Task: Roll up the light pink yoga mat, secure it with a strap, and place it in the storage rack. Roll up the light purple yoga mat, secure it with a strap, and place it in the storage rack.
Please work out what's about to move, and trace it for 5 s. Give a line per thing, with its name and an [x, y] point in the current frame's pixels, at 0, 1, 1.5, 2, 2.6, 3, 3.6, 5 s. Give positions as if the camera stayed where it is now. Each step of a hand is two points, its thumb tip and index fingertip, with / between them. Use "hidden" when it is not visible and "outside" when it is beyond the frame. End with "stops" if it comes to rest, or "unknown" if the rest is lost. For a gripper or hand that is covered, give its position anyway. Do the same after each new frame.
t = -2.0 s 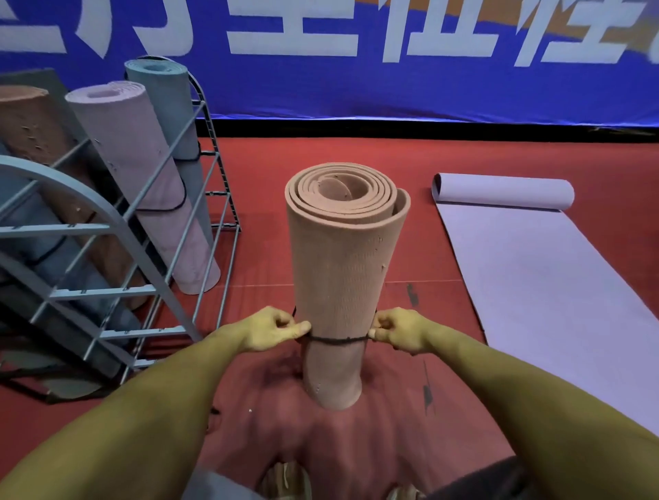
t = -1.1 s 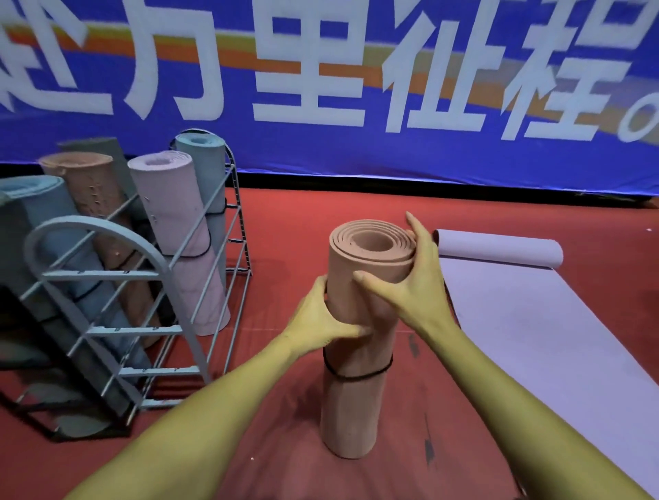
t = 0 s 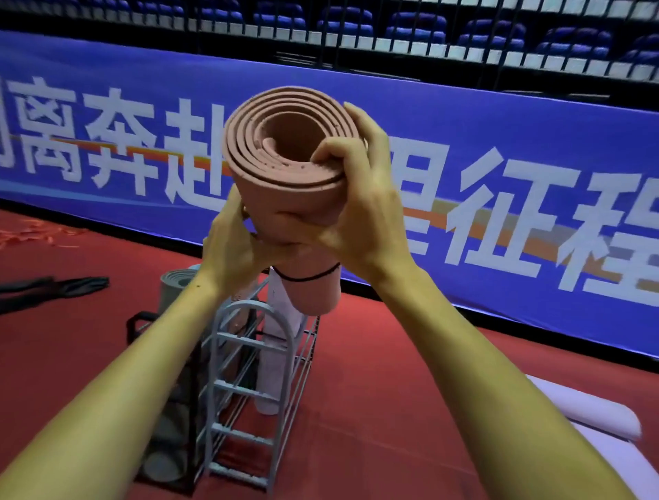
light pink rolled yoga mat with black strap: [297, 206] [297, 271] [273, 320] [269, 348] [269, 416] stops
light purple yoga mat: [602, 438] [602, 438] [602, 438] [602, 438] [602, 438] [602, 438] [602, 438] [483, 496]
left hand: [301, 244]/[265, 184] [308, 267]/[289, 222] [285, 304]/[260, 283] [283, 299]/[277, 291] [441, 325]/[442, 321] [571, 449]/[570, 449] outside [383, 414]/[381, 413]
right hand: [279, 215]/[323, 160] [307, 237]/[332, 211] [274, 282]/[292, 261] [290, 309]/[303, 281] [451, 341]/[455, 316] [597, 463]/[603, 447] outside [401, 482]/[403, 462]

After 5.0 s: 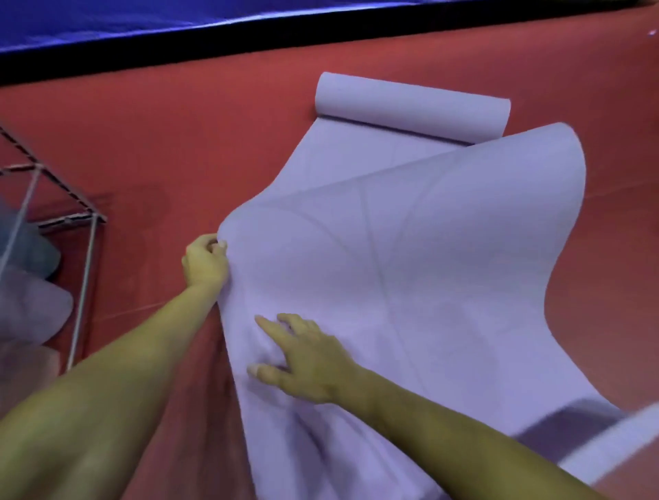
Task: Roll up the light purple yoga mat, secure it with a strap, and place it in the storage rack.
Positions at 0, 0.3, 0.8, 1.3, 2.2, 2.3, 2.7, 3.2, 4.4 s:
light purple yoga mat: [396, 278] [378, 293] [373, 246] [367, 228] [339, 249] [338, 238] [328, 222] [337, 234] [376, 349]
left hand: [220, 248]/[221, 246] [228, 277]/[227, 281] [250, 217]/[244, 235] [260, 210]/[247, 199] [236, 237]/[193, 217] [247, 208]/[197, 165] [272, 184]/[249, 191] [234, 191]/[218, 179] [380, 362]/[376, 353]
right hand: [255, 368]/[262, 318] [345, 295]/[352, 247] [359, 303]/[372, 263] [350, 275]/[369, 237] [384, 248]/[393, 222] [366, 210]/[370, 169] [373, 231]/[368, 206] [374, 261]/[343, 223] [427, 373]/[414, 331]

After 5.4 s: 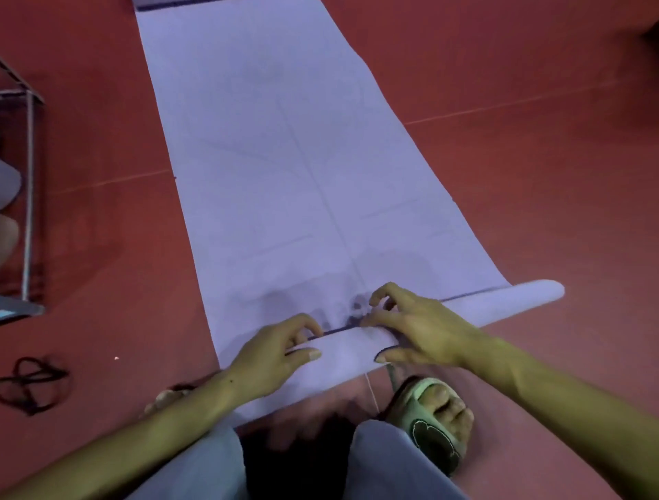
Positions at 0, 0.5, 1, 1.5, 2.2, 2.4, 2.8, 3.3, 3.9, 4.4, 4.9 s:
light purple yoga mat: [314, 196] [332, 216] [336, 225] [342, 224] [343, 225] [341, 227] [341, 226] [338, 220] [335, 211] [330, 207] [306, 196]
left hand: [319, 351]/[318, 336] [341, 396]/[329, 360] [334, 388]/[336, 382] [341, 372]/[325, 384] [323, 357]/[320, 362] [325, 356]/[319, 355] [319, 356]/[320, 363] [327, 350]/[323, 332] [315, 325]/[307, 323] [317, 373]/[303, 333] [268, 320]/[266, 292]
right hand: [376, 358]/[363, 323] [376, 364]/[381, 344] [437, 343]/[427, 316] [432, 327]/[429, 326] [419, 319]/[428, 313] [417, 320]/[426, 310] [421, 311]/[433, 311] [424, 319]/[423, 298] [409, 292]/[415, 282] [429, 309]/[430, 284] [397, 300]/[399, 283]

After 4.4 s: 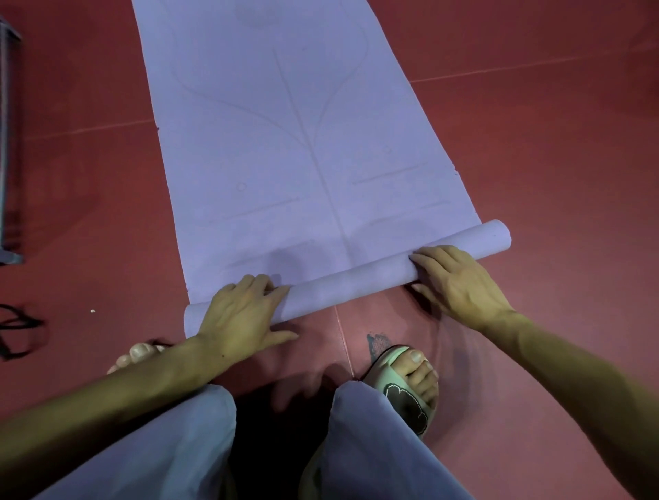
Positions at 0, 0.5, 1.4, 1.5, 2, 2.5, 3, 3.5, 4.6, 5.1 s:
light purple yoga mat: [314, 165] [289, 150] [245, 148] [244, 146] [242, 138] [235, 136] [233, 132] [232, 125] [234, 111] [231, 126]
left hand: [292, 339]/[282, 298] [243, 282]/[243, 253] [201, 270]/[197, 259] [202, 270]/[204, 260] [219, 299]/[200, 262] [200, 280]/[188, 256] [192, 262]/[184, 252] [191, 251]/[175, 245] [201, 264]/[188, 235] [192, 295]/[200, 256]
right hand: [415, 282]/[418, 256] [381, 270]/[386, 253] [323, 272]/[328, 253] [322, 268]/[329, 253] [331, 273]/[331, 246] [327, 262]/[313, 248] [318, 256]/[314, 239] [315, 273]/[318, 239] [329, 259]/[322, 230] [328, 275]/[323, 244]

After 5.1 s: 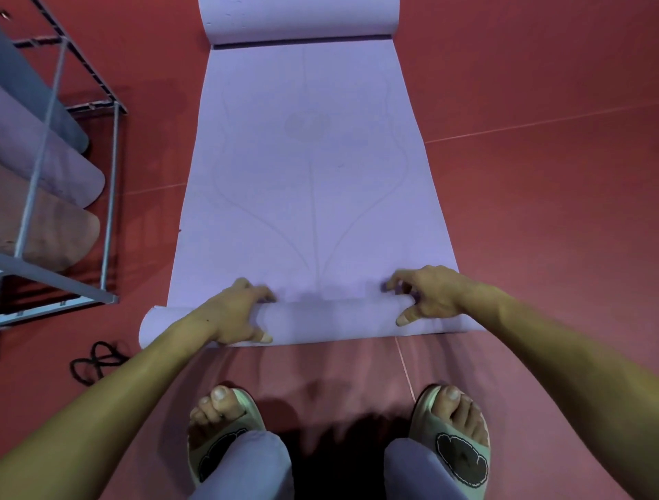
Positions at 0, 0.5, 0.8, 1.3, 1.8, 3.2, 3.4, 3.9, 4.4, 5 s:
left hand: [269, 339]/[274, 301] [272, 311]/[271, 284] [256, 310]/[262, 297] [266, 294]/[268, 288] [283, 315]/[265, 280] [284, 317]/[280, 283] [283, 319]/[287, 293] [284, 296]/[285, 281] [296, 321]/[269, 280] [293, 310]/[268, 274]
right hand: [398, 324]/[389, 292] [393, 300]/[396, 282] [396, 287]/[402, 278] [386, 307]/[399, 286] [379, 290]/[391, 270] [402, 321]/[394, 285] [400, 321]/[390, 293] [388, 337]/[391, 286] [390, 299]/[395, 269] [401, 311]/[397, 270]

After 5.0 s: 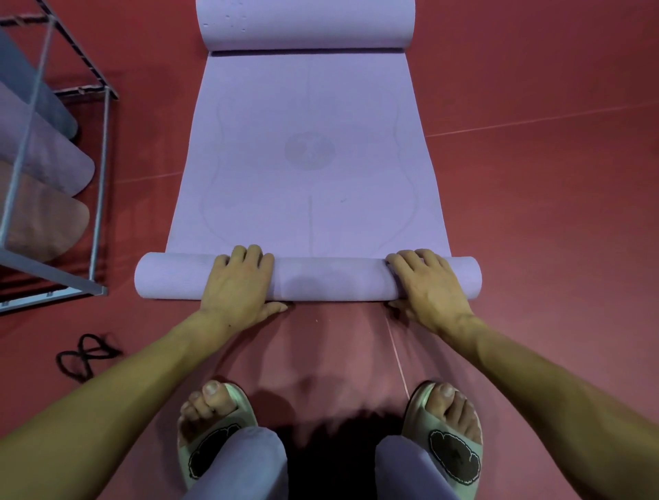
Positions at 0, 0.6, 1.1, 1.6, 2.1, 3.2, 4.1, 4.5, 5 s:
light purple yoga mat: [309, 165] [302, 190] [300, 184] [300, 179] [300, 172] [297, 164] [299, 207] stops
left hand: [287, 304]/[262, 267] [289, 326]/[273, 291] [287, 297]/[267, 282] [289, 314]/[256, 279] [276, 307]/[254, 260] [260, 283]/[229, 248] [241, 355]/[234, 310] [243, 352]/[242, 299] [246, 342]/[254, 292]
right hand: [396, 307]/[394, 266] [406, 327]/[390, 295] [398, 302]/[402, 274] [405, 288]/[405, 273] [378, 300]/[398, 253] [407, 286]/[414, 245] [409, 345]/[401, 301] [401, 337]/[382, 286] [396, 327]/[362, 285]

